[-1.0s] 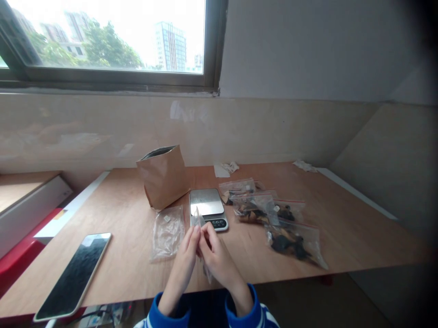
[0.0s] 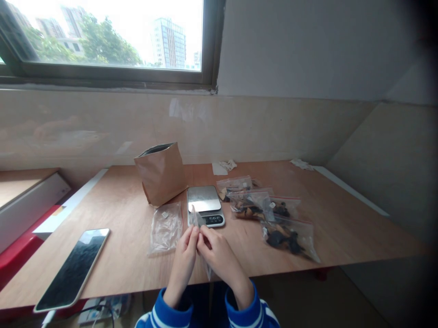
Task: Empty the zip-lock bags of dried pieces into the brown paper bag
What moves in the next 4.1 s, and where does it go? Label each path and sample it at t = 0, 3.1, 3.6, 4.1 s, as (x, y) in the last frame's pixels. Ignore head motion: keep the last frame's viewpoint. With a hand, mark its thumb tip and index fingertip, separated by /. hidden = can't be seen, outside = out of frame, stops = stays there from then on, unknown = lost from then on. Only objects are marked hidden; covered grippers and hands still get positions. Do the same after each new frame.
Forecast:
clear zip-lock bag with red seal: (200, 237) (168, 224) (167, 225) hidden
handful of dried pieces: hidden (171, 219) (168, 221) (173, 202)
left hand: (200, 228)/(202, 233) (156, 213)/(167, 209) (162, 214)/(168, 208) unknown
right hand: (200, 237)/(201, 247) (166, 226)/(165, 213) (162, 232)/(157, 218) (168, 205)/(168, 200)

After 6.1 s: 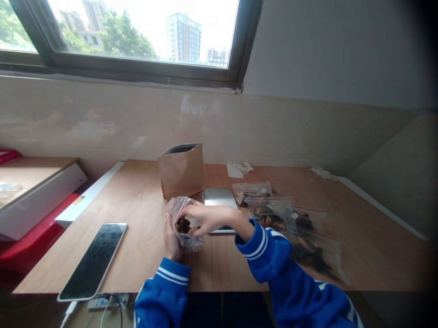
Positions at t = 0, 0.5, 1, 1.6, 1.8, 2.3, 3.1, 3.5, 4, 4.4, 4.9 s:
clear zip-lock bag with red seal: hidden (183, 224) (184, 220) (185, 221) (185, 221) (185, 220) (194, 209) (199, 202) (201, 205) stops
handful of dried pieces: (183, 225) (188, 224) (200, 143) (186, 142) (184, 146) (187, 156) hidden hidden hidden hidden hidden
right hand: (193, 237)/(179, 226) (188, 232)/(182, 228) (193, 145)/(198, 139) (182, 142)/(185, 135) (179, 150)/(179, 142) (190, 158)/(181, 156) (192, 214)/(187, 222) (196, 199)/(190, 199) (198, 220)/(188, 209) (199, 231)/(186, 210) (197, 225)/(188, 210)

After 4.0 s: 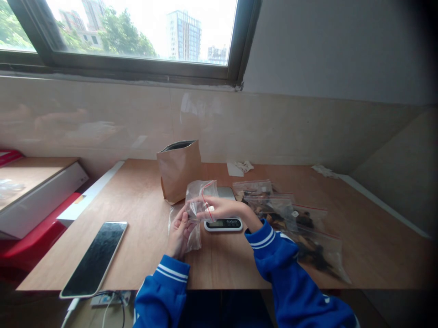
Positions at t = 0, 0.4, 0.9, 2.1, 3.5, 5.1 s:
clear zip-lock bag with red seal: (201, 203) (199, 205) (200, 205) (196, 203) (194, 203) (201, 247)
handful of dried pieces: hidden hidden (195, 210) (204, 201) (182, 150) hidden
left hand: (187, 213)/(190, 203) (190, 214)/(189, 204) (191, 215)/(191, 205) (188, 216)/(187, 206) (185, 218)/(183, 209) (185, 214)/(184, 216)
right hand: (198, 219)/(187, 207) (198, 229)/(186, 209) (196, 224)/(188, 209) (198, 209)/(197, 204) (181, 151)/(180, 153) (218, 207)/(203, 205)

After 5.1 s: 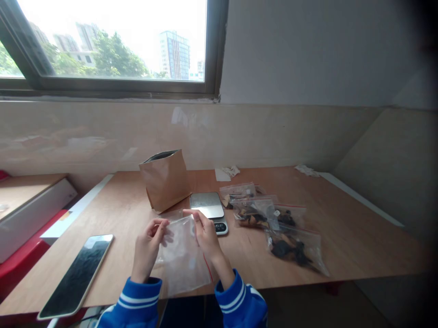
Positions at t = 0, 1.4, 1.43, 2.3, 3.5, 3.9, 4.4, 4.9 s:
clear zip-lock bag with red seal: (183, 254) (193, 251) (193, 251) (171, 232) (164, 244) stops
clear zip-lock bag with red seal: (254, 213) (254, 213) (254, 213) (255, 214) (199, 239) (203, 234) (206, 236) (205, 242)
left hand: (167, 223)/(167, 225) (180, 219)/(179, 221) (179, 218)/(178, 220) (159, 224)/(156, 223) (201, 236)/(200, 237) (193, 236)/(203, 227) (207, 241)/(210, 230) (203, 240)/(201, 252)
right hand: (198, 213)/(186, 212) (213, 222)/(202, 223) (212, 222)/(201, 223) (269, 228)/(282, 223) (232, 225)/(239, 224) (200, 241)/(204, 246) (211, 239)/(210, 247) (216, 239)/(221, 252)

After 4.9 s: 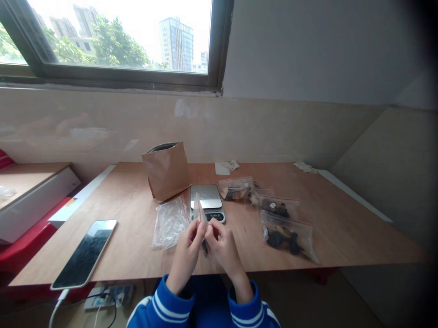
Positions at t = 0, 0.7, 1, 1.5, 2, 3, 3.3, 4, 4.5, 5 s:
clear zip-lock bag with red seal: (203, 227) (200, 223) (191, 215) (186, 213) (181, 212) (173, 216) stops
handful of dried pieces: hidden hidden hidden (191, 216) (191, 209) (176, 149) (161, 145) hidden hidden hidden
left hand: (201, 225)/(199, 235) (192, 225)/(208, 219) (181, 220)/(189, 213) (182, 217)/(183, 211) (178, 214)/(176, 206) (167, 216)/(171, 210) (167, 216)/(171, 211) (166, 215)/(171, 211) (167, 215)/(172, 209) (171, 218)/(173, 208)
right hand: (213, 225)/(217, 236) (222, 221)/(218, 231) (219, 218)/(218, 206) (187, 209)/(182, 204) (180, 215)/(176, 204) (172, 149)/(171, 144) (164, 142)/(156, 139) (155, 156)/(161, 151) (174, 161)/(170, 163) (175, 214)/(174, 207)

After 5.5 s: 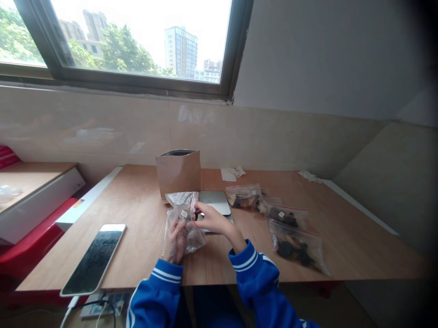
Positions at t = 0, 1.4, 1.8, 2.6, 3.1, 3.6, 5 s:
clear zip-lock bag with red seal: (184, 220) (181, 215) (182, 216) (182, 211) (188, 210) (191, 212) (179, 210)
handful of dried pieces: (197, 214) (190, 135) (178, 149) hidden hidden hidden hidden
handful of dried pieces: hidden hidden hidden hidden (187, 217) (187, 216) (186, 149)
left hand: (186, 221)/(186, 211) (176, 219)/(176, 211) (176, 219)/(176, 212) (175, 217)/(179, 209) (185, 223)/(181, 209) (183, 221)/(179, 208) (174, 223)/(170, 215)
right hand: (189, 223)/(189, 217) (187, 140)/(189, 133) (180, 154)/(176, 147) (180, 160)/(175, 158) (189, 211)/(192, 212) (189, 217)/(188, 212) (189, 151)/(183, 145)

